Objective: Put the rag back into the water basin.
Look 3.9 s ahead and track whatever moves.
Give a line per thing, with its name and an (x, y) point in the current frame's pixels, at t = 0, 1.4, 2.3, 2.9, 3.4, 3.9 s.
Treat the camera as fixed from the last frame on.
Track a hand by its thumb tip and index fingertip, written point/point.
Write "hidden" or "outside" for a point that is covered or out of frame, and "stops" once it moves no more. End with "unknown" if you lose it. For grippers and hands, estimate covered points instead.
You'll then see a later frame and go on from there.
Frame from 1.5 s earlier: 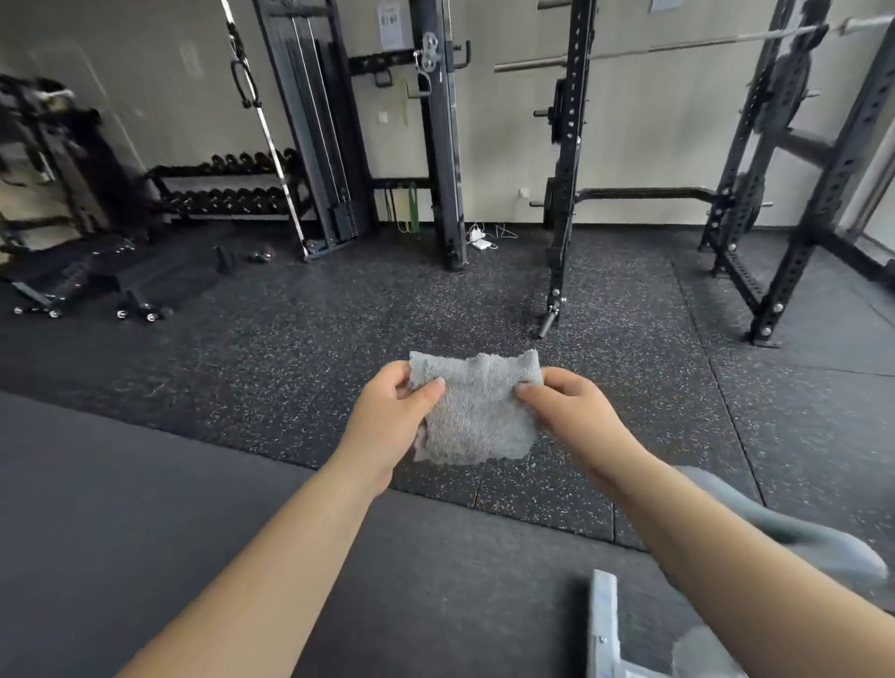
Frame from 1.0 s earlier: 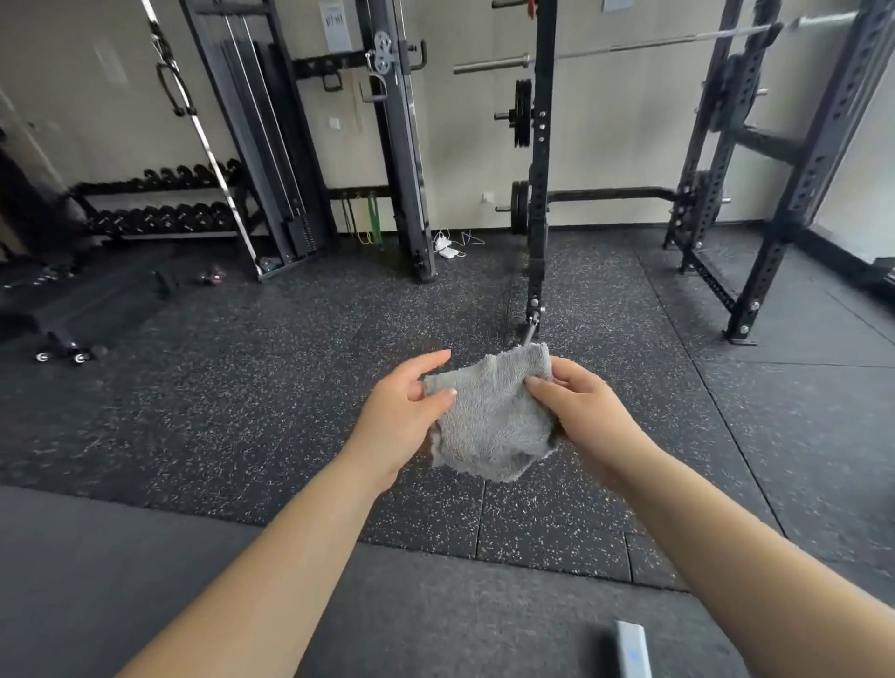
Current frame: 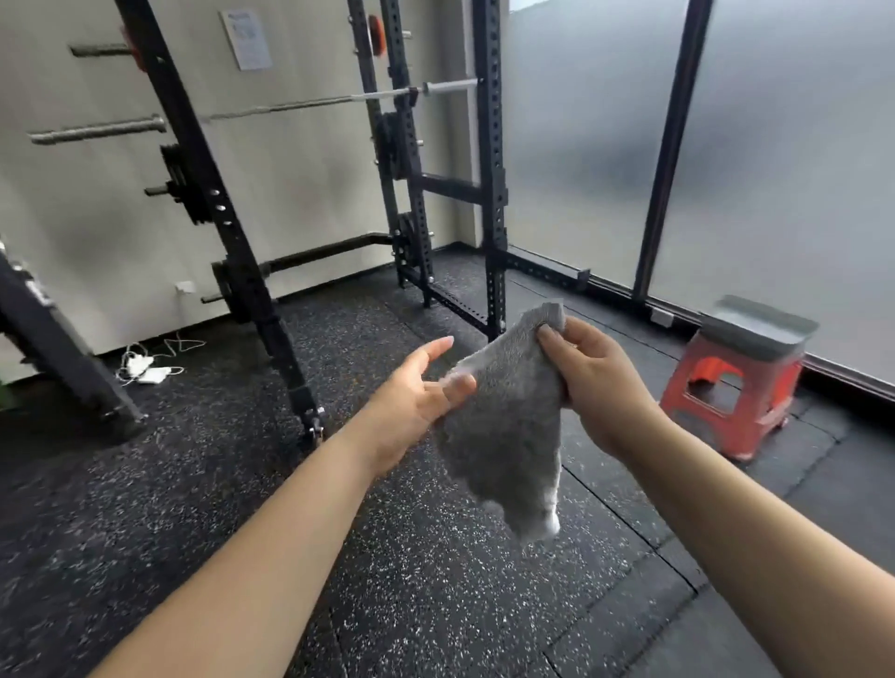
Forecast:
gray rag: (509, 419) (669, 202) (749, 190) (766, 226) (771, 290) (760, 320)
left hand: (484, 381)/(461, 341) (659, 179)/(658, 179) (734, 185)/(747, 172) (767, 223)/(780, 216) (769, 285)/(775, 282) (751, 317)/(762, 312)
right hand: (536, 329)/(519, 329) (702, 182)/(703, 191) (761, 192)/(783, 178) (816, 239)/(828, 232) (800, 305)/(811, 302) (794, 323)/(808, 320)

